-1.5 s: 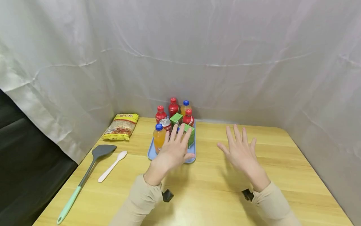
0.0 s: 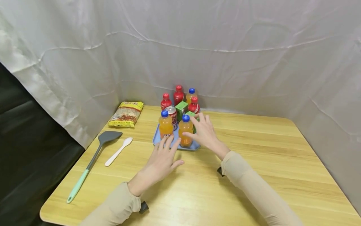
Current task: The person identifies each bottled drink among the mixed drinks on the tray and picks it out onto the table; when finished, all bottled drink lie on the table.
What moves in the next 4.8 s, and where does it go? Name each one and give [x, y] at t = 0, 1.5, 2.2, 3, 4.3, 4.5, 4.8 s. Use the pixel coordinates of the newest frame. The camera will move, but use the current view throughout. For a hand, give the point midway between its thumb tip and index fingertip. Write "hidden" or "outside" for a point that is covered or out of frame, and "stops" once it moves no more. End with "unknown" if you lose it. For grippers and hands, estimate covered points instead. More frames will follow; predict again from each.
orange soda bottle with blue cap: [186, 132] [217, 117] [225, 108] stops
left hand: [183, 149] [158, 132] stops
right hand: [186, 125] [217, 108] [226, 100] [231, 99] [226, 92] [211, 96] [200, 102]

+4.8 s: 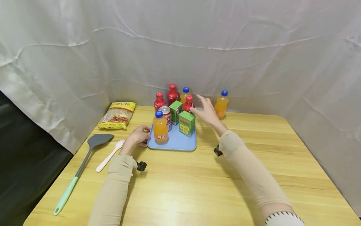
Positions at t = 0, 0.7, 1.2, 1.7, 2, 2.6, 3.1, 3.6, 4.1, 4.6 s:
red bottle with red cap: [188, 106] [188, 107] [189, 106] [194, 102] [198, 101] [209, 104] [229, 106] [241, 105] stops
right hand: [195, 101] [190, 105] [190, 105] [195, 97] [199, 95] [211, 97] [230, 98] [243, 97] [245, 97] [246, 98]

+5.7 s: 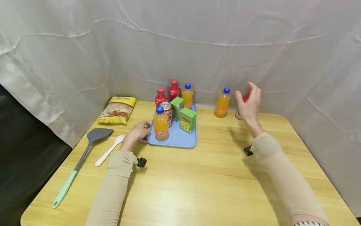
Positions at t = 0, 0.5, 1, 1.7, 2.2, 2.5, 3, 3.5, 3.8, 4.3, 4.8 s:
orange soda bottle with blue cap: [161, 124] [161, 124] [161, 124] [161, 124] [160, 124] [160, 123] [167, 119] [181, 111] [195, 109] [224, 107] [244, 110]
right hand: [244, 87] [203, 93] [173, 109] [161, 118] [160, 117] [159, 117] [165, 112] [182, 102] [195, 99] [223, 98] [244, 101]

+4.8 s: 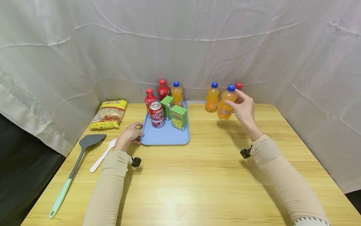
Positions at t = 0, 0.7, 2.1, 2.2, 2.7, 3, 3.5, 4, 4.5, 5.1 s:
orange soda bottle with blue cap: [227, 103] [239, 106] [244, 105] stops
right hand: [231, 94] [244, 98] [238, 87] [232, 86] [204, 86] [195, 89] [185, 90] [180, 90] [177, 91] [181, 86]

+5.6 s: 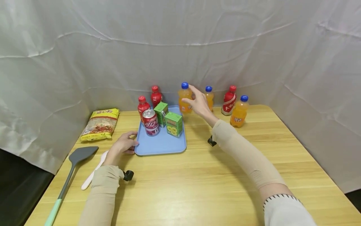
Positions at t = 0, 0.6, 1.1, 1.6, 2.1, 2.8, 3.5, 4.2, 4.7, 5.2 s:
orange soda bottle with blue cap: [186, 99] [203, 102] [213, 107] [217, 110] stops
right hand: [185, 91] [204, 94] [215, 98] [220, 101] [220, 103] [204, 95] [157, 105] [146, 106] [143, 104] [142, 106]

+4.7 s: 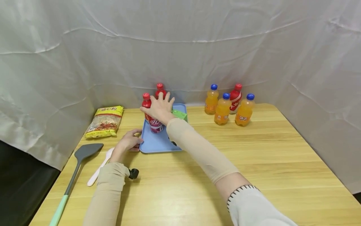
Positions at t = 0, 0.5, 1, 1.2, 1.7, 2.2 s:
red bottle with red cap: [147, 104] [145, 104] [144, 106] [144, 106] [143, 106] [146, 92]
right hand: [147, 102] [146, 104] [145, 104] [146, 105] [145, 108] [144, 89]

